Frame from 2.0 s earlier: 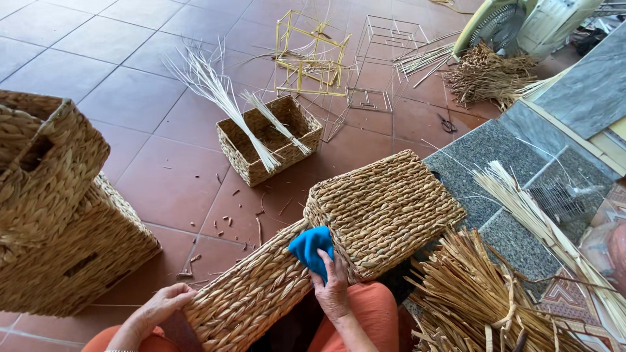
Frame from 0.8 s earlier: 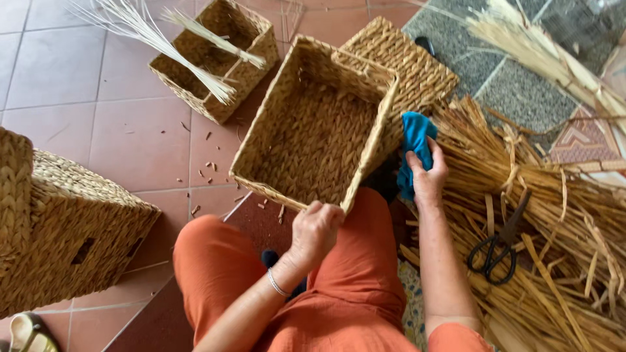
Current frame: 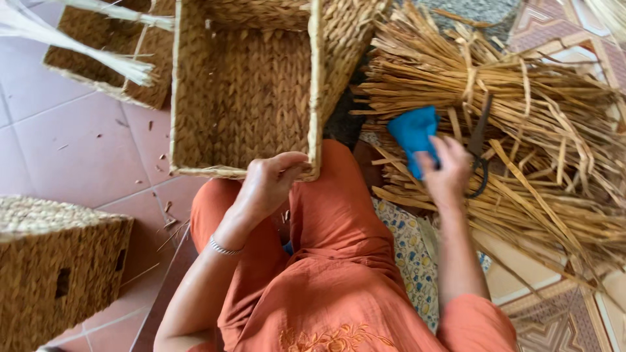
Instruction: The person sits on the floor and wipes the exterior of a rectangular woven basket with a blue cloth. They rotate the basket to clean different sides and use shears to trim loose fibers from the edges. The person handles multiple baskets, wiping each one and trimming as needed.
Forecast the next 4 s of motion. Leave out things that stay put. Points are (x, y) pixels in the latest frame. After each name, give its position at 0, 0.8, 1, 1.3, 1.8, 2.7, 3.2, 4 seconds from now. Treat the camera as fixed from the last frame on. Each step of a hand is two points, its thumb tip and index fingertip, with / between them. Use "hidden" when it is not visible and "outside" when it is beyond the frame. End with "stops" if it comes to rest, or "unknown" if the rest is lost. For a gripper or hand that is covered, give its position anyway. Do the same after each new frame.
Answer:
small rectangular woven basket: (246, 83) (254, 107) (255, 108) (254, 107) (250, 108) (252, 105) (241, 106) (242, 109)
blue cloth: (415, 137) (411, 164) (411, 164) (411, 164) (411, 164) (411, 164) (411, 164) (423, 172)
large black-handled shears: (476, 147) (478, 160) (500, 171) (482, 193) (366, 213) (369, 210) (532, 165) (503, 213)
left hand: (300, 168)/(302, 158) (309, 175)/(307, 172) (308, 176)/(305, 173) (307, 178)/(302, 176) (308, 177)/(303, 174) (299, 163)/(297, 161) (327, 198)/(318, 195) (325, 182)/(312, 187)
right hand: (423, 160)/(434, 147) (469, 188)/(494, 175) (494, 182)/(523, 173) (483, 223)/(495, 173) (414, 233)/(391, 180) (405, 229)/(386, 175) (518, 175)/(541, 168) (424, 181)/(444, 155)

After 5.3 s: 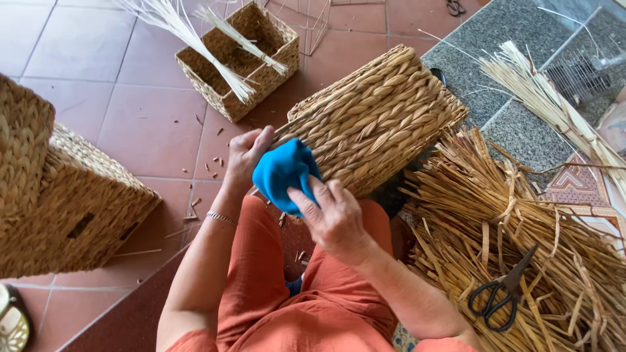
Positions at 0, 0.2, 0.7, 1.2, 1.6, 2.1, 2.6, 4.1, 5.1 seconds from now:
small rectangular woven basket: (364, 122) (335, 152) (354, 133) (325, 153) (292, 172) (282, 202) (299, 205) (292, 197) (298, 185)
blue cloth: (286, 174) (383, 101) (261, 203) (404, 112) (357, 139) (299, 183) (335, 164) (326, 153) (247, 221)
left hand: (272, 132)/(272, 150) (263, 143)/(263, 160) (261, 144)/(263, 159) (248, 164)/(255, 169) (271, 175)/(252, 141) (227, 213)/(238, 184) (248, 200)/(256, 207) (233, 182)/(245, 190) (236, 185)/(246, 191)
right hand: (311, 200)/(302, 186) (389, 125)/(389, 119) (294, 222)/(279, 209) (406, 131)/(423, 114) (381, 145)/(389, 127) (311, 206)/(312, 184) (341, 174)/(347, 159) (335, 171)/(341, 153) (283, 241)/(272, 223)

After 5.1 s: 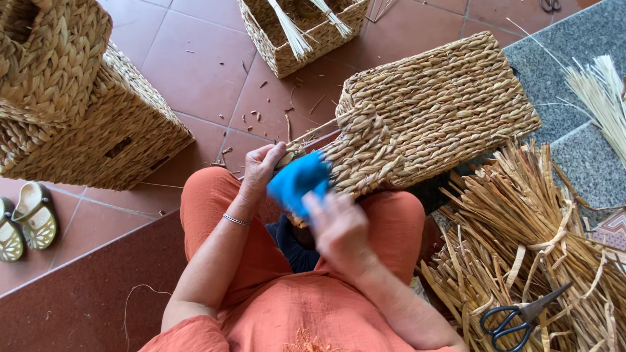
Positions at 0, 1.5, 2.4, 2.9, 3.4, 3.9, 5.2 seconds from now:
small rectangular woven basket: (342, 161) (296, 177) (286, 174) (310, 169) (283, 179) (279, 187) (282, 196)
blue cloth: (299, 183) (371, 172) (345, 138) (262, 179) (354, 152) (319, 160) (334, 161)
left hand: (281, 147)/(289, 155) (284, 132)/(286, 122) (241, 148)/(244, 150) (244, 150)/(252, 155) (248, 150)/(251, 152) stops
right hand: (321, 214)/(315, 193) (375, 176)/(383, 166) (340, 159)/(344, 140) (280, 194)/(276, 173) (345, 165)/(354, 152) (325, 184)/(332, 165) (334, 179)/(340, 161)

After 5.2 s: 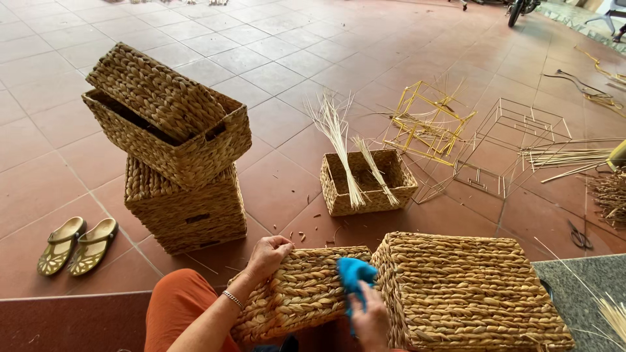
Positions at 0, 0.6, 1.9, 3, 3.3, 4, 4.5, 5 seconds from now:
small rectangular woven basket: (303, 291) (304, 286) (289, 283) (291, 287) (304, 280) (302, 281) (298, 279) (292, 280)
blue cloth: (356, 279) (378, 279) (344, 270) (347, 275) (288, 262) (266, 282) (364, 287) (363, 289)
left hand: (290, 245)/(292, 248) (279, 241)/(284, 245) (246, 247)/(259, 258) (242, 248)/(251, 256) (238, 240)/(251, 245) (238, 243)/(252, 246) (251, 246)/(241, 235) (316, 283)/(318, 284)
right hand: (351, 295)/(361, 281) (375, 285)/(385, 275) (341, 278)/(353, 269) (341, 280)/(350, 269) (303, 287)/(302, 268) (285, 310)/(282, 287) (361, 297)/(373, 285) (362, 295)/(373, 286)

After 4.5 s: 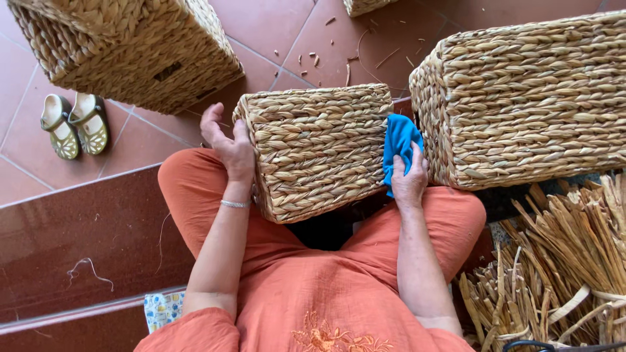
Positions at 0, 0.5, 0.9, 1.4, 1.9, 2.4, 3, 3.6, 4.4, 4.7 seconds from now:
blue cloth: (400, 147) (399, 148) (398, 149) (399, 147) (396, 142) (352, 128) (237, 143) (353, 154) (329, 177) (261, 226)
left hand: (244, 123)/(227, 111) (338, 152)/(340, 153) (340, 149)/(341, 149) (346, 155)/(346, 155) (267, 144)/(249, 123) (247, 150)/(245, 136) (241, 154)/(243, 136) (242, 150)/(240, 135) (242, 146)/(242, 130) (244, 145)/(243, 131)
right hand: (396, 158)/(411, 143) (396, 156)/(411, 142) (395, 157)/(410, 144) (397, 156)/(411, 143) (381, 151)/(403, 135) (350, 147)/(357, 131) (271, 162)/(264, 135) (345, 174)/(361, 157) (327, 202)/(343, 182) (285, 246)/(275, 222)

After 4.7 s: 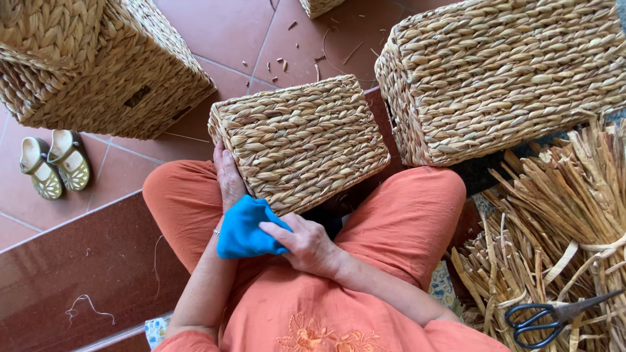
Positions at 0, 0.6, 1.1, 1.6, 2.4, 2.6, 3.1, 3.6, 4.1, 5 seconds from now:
blue cloth: (249, 229) (367, 146) (278, 185) (366, 145) (469, 102) (469, 115) stops
large black-handled shears: (560, 315) (560, 315) (560, 315) (560, 315) (560, 315) (560, 315) (563, 316) (507, 257) (344, 226) (341, 223)
left hand: (224, 153)/(223, 139) (229, 152)/(227, 139) (229, 152)/(226, 139) (273, 167)/(272, 155) (302, 171)/(301, 167) (302, 174)/(303, 169) (301, 177)/(305, 174) (304, 166)/(306, 166) (302, 165)/(302, 166) (311, 153)/(316, 150)
right hand: (276, 245)/(262, 222) (361, 159)/(374, 141) (303, 201)/(299, 179) (363, 160)/(376, 142) (448, 136)/(491, 113) (520, 203)/(531, 200) (527, 315)/(550, 323) (493, 269)/(487, 251) (339, 263)/(355, 219) (344, 244)/(355, 211)

